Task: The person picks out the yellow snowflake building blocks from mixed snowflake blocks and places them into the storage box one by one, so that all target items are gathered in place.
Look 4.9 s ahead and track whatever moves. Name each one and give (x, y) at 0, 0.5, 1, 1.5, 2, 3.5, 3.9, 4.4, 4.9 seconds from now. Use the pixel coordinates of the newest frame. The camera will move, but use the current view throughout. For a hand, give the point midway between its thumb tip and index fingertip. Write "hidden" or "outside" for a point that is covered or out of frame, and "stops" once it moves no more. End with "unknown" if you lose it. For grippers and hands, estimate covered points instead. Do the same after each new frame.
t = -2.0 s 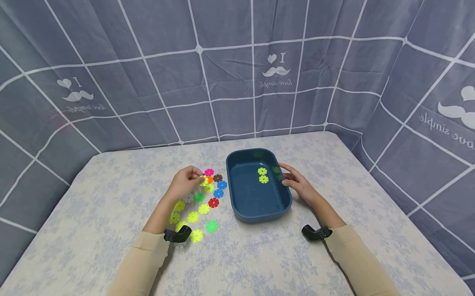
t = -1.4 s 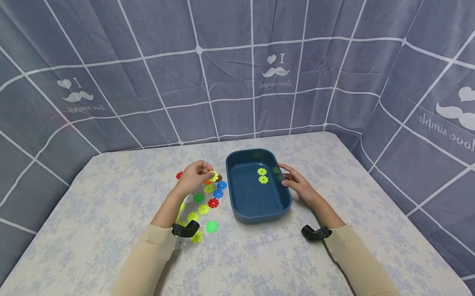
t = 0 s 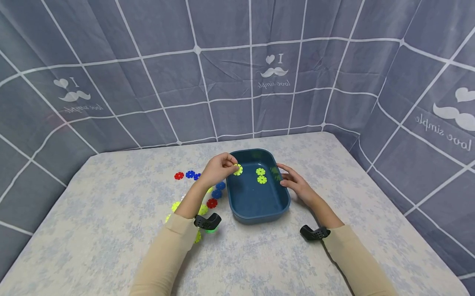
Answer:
yellow snowflake block: (238, 170) (245, 168) (255, 164) (262, 160) (266, 166) (264, 188) stops
left hand: (235, 166) (243, 164) (252, 160) (259, 157) (262, 163) (262, 187) (261, 186) (261, 184) (259, 174)

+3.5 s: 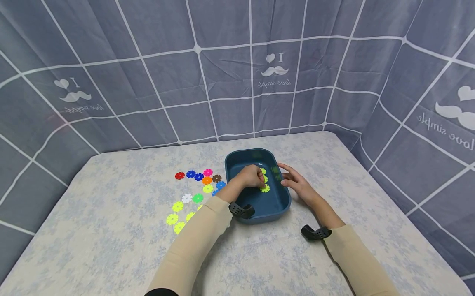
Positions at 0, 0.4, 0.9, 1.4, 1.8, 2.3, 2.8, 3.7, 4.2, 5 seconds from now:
left hand: (262, 186) (262, 186) (261, 184) (259, 174) (251, 172) (239, 171) (228, 173) (209, 181) (201, 184) (204, 189)

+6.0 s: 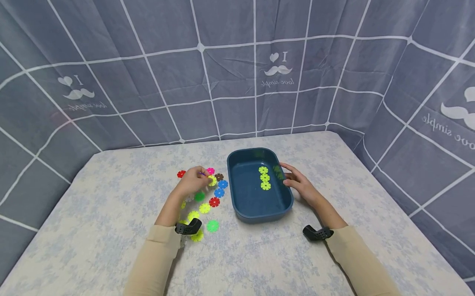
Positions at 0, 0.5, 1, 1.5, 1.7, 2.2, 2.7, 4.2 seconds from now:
yellow snowflake block: (212, 180) (214, 176) (220, 173) (228, 173) (232, 174) (239, 174) (245, 175) (267, 190)
left hand: (207, 180) (210, 174) (215, 171) (224, 170) (228, 171) (235, 171) (241, 172) (264, 187)

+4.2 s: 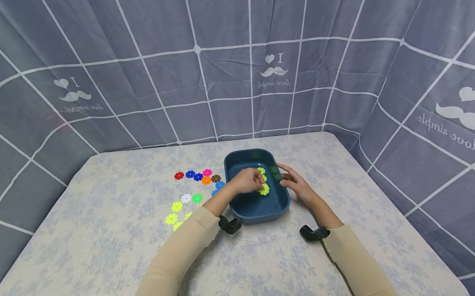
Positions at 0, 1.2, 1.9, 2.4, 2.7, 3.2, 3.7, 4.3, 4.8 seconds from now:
left hand: (261, 187) (264, 193) (266, 193) (266, 190) (263, 187) (253, 183) (237, 178) (213, 188) (196, 193)

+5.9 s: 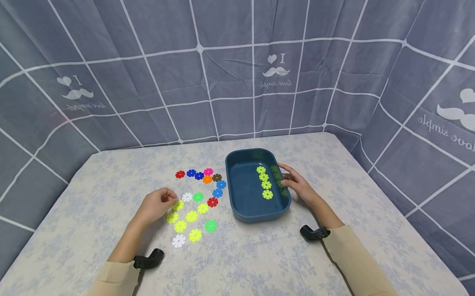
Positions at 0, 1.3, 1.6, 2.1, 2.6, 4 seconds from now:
yellow snowflake block: (179, 205) (177, 201) (180, 201) (191, 196) (208, 191) (243, 185)
left hand: (174, 201) (173, 200) (176, 199) (188, 194) (203, 189) (240, 183)

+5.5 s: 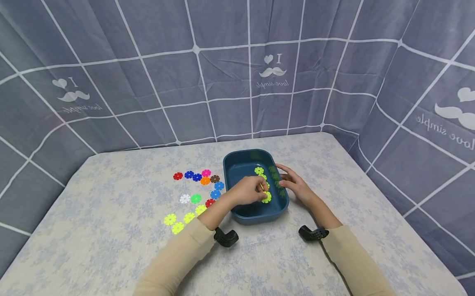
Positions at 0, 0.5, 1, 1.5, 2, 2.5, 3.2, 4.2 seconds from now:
yellow snowflake block: (266, 197) (270, 205) stops
left hand: (265, 196) (268, 204) (268, 207) (269, 205) (269, 205) (270, 200) (254, 194) (211, 190)

